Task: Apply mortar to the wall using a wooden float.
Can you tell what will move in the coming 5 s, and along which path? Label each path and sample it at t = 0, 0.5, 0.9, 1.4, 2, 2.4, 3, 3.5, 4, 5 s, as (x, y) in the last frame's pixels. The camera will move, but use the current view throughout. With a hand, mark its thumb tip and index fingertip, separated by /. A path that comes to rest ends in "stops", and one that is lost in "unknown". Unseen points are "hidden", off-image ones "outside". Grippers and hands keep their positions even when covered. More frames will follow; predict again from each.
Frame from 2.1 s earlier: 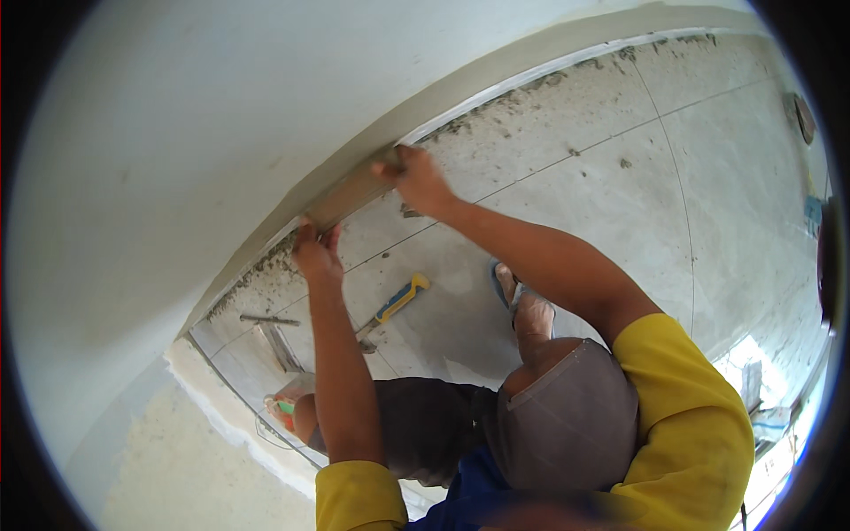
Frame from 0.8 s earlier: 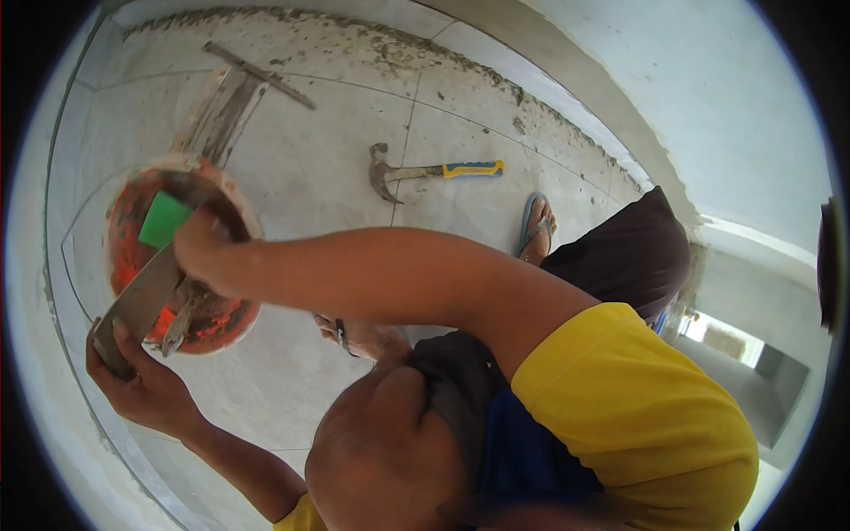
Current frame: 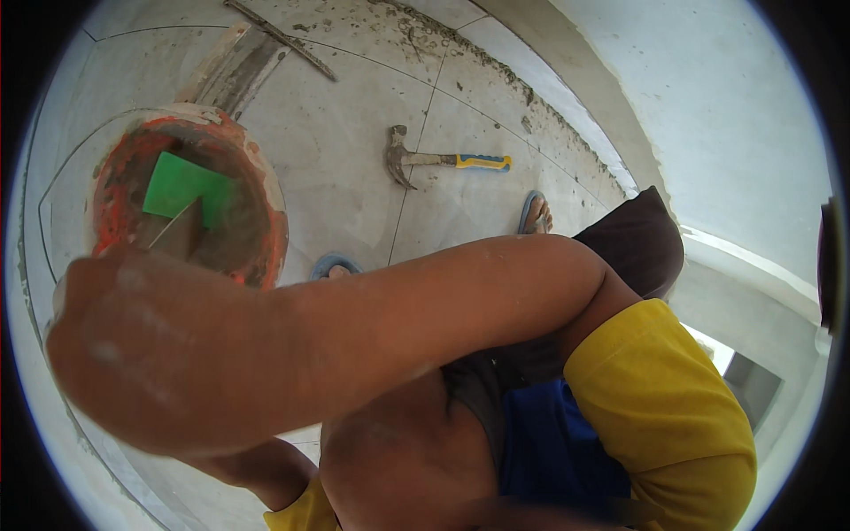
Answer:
wooden float: (173, 236) (138, 293) (168, 239) (317, 82) (511, 66) (511, 62) (516, 67) (515, 66) (556, 102) (568, 118)
left hand: (136, 329)/(99, 320) (97, 337)/(86, 316) (84, 361)/(71, 336) (88, 105)/(100, 88) (482, 42)/(470, 40) (477, 40)/(462, 34) (483, 42)/(471, 36) (482, 39)/(474, 35) (539, 81)/(527, 79) (556, 99)/(550, 100)
right hand: (136, 362)/(121, 331) (185, 183)/(191, 203) (125, 390)/(130, 366) (461, 48)/(412, 76) (541, 81)/(530, 85) (540, 77)/(532, 80) (546, 81)/(537, 85) (546, 78)/(537, 82) (576, 114)/(574, 114) (587, 127)/(576, 127)

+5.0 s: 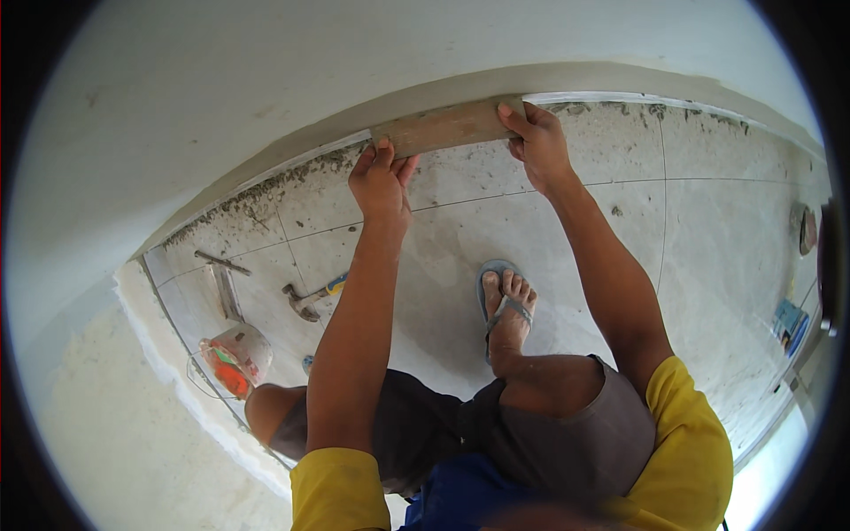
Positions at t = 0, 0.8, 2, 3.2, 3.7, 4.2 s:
wooden float: (446, 127) (543, 114) (541, 112) (581, 108) (557, 106) (555, 105)
left hand: (386, 138)/(391, 137) (482, 113)/(485, 118) (483, 115)/(482, 112) (527, 106)/(525, 104) (501, 105)/(498, 106) (507, 106)/(503, 107)
right hand: (503, 104)/(498, 111) (602, 105)/(586, 103) (598, 101)/(581, 102) (634, 102)/(621, 101) (616, 98)/(597, 106) (621, 102)/(602, 105)

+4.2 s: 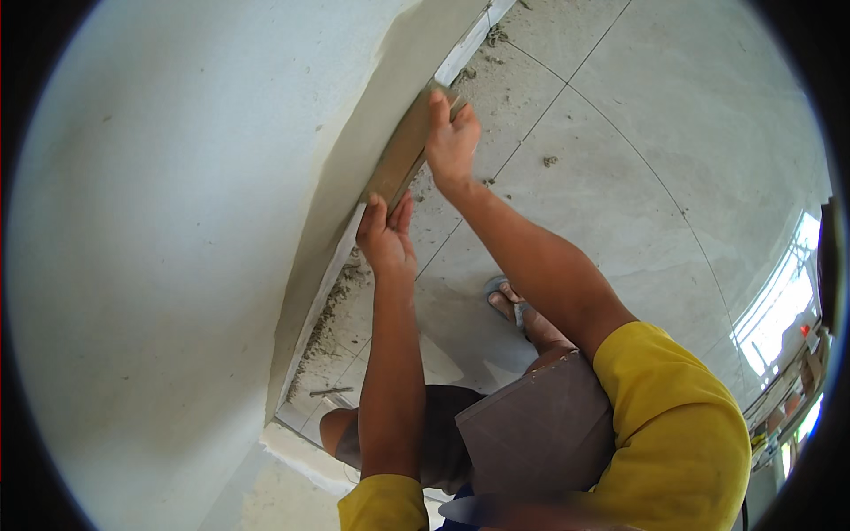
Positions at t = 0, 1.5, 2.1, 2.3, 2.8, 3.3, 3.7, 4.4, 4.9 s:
wooden float: (405, 150) (382, 190) (348, 261) (343, 272) (392, 184) (407, 147) (382, 181) (365, 210) (326, 311)
left hand: (377, 190)/(384, 183) (350, 235)/(355, 226) (322, 291)/(330, 282) (317, 304)/(322, 295) (355, 224)/(359, 217) (369, 193)/(375, 187) (349, 226)/(356, 219) (336, 253)/(341, 245) (311, 341)/(317, 330)
right hand: (439, 89)/(438, 103) (400, 145)/(403, 155) (354, 228)/(360, 230) (344, 248)/(352, 249) (414, 137)/(413, 147) (428, 93)/(427, 107) (395, 139)/(402, 150) (378, 175)/(389, 185) (328, 303)/(344, 298)

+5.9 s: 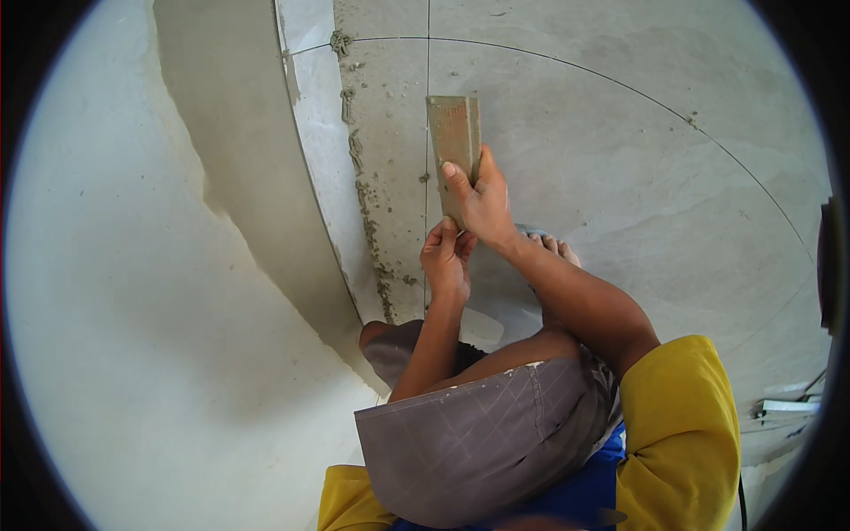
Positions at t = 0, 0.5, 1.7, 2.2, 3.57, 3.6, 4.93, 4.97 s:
wooden float: (454, 153) (368, 107) (301, 40) (320, 131) outside outside (413, 351) (415, 363)
left hand: (447, 220)/(454, 221) (375, 240)/(382, 238) (470, 256)/(408, 229) (467, 259)/(413, 226) unknown
right hand: (448, 164)/(459, 157) (365, 107)/(377, 104) (293, 29)/(311, 29) (318, 132)/(329, 123) outside outside (431, 356)/(418, 346) (431, 363)/(418, 357)

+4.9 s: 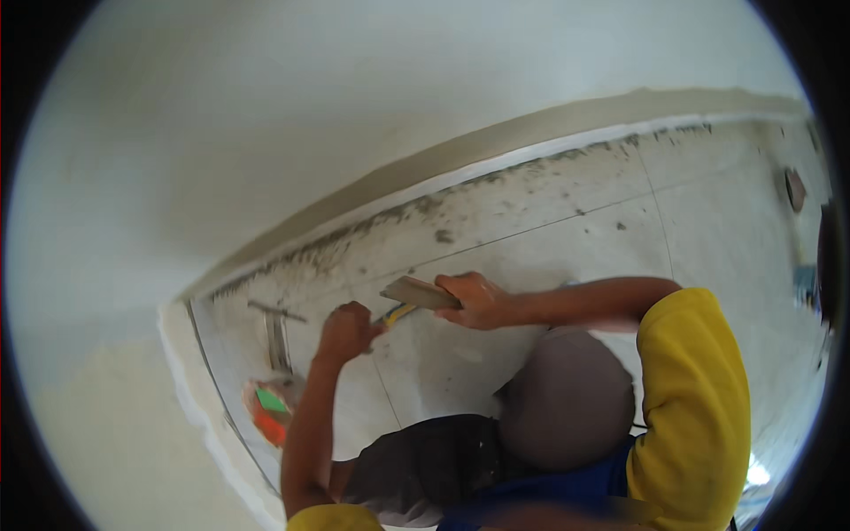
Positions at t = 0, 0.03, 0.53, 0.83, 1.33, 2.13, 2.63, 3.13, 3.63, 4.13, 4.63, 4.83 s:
wooden float: (422, 293) (404, 306) (260, 424) (267, 410) (274, 410) (277, 410) (247, 416) (342, 314) (327, 269) (335, 240) stops
left hand: (383, 329)/(367, 323) (366, 339)/(350, 334) (286, 427)/(285, 422) (305, 409)/(302, 403) (295, 422)/(297, 423) (294, 416)/(298, 414) (265, 429)/(256, 425) (328, 378)/(337, 368) (306, 282)/(314, 271) (299, 247)/(307, 240) stops
right hand: (441, 314)/(441, 294) (427, 322)/(425, 302) (278, 428)/(264, 418) (276, 411)/(275, 401) (285, 409)/(286, 402) (289, 410)/(290, 403) (237, 418)/(236, 409) (336, 310)/(344, 301) (340, 263)/(345, 257) (336, 224)/(336, 229) stops

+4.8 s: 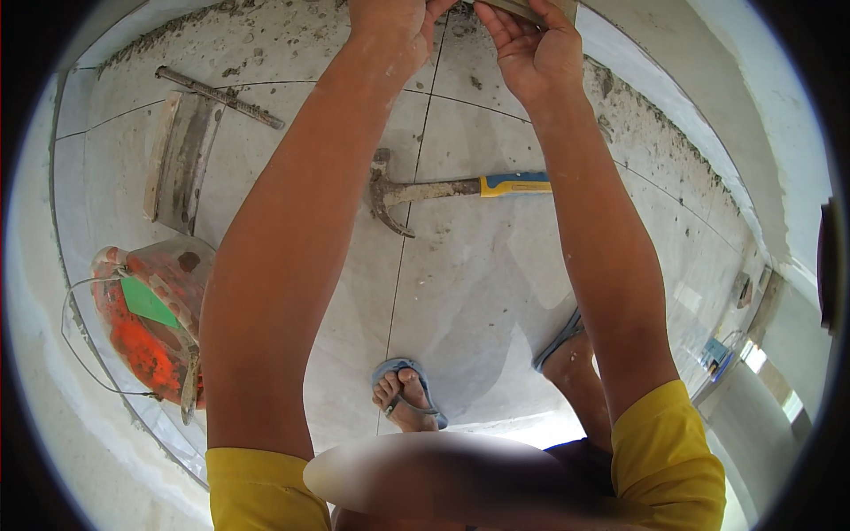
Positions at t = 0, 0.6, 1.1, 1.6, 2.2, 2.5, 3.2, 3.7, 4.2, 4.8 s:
wooden float: (505, 7) (497, 0) outside outside outside (537, 7) (433, 165) (94, 389) (111, 368) (469, 36)
left hand: outside outside outside outside outside outside (338, 195)/(338, 180) (141, 362)/(123, 334) (155, 344)/(136, 316) (321, 90)/(304, 65)
right hand: outside outside outside outside outside (580, 17)/(567, 13) (520, 158)/(482, 144) (122, 399)/(122, 376) (136, 370)/(133, 351) (570, 56)/(553, 52)

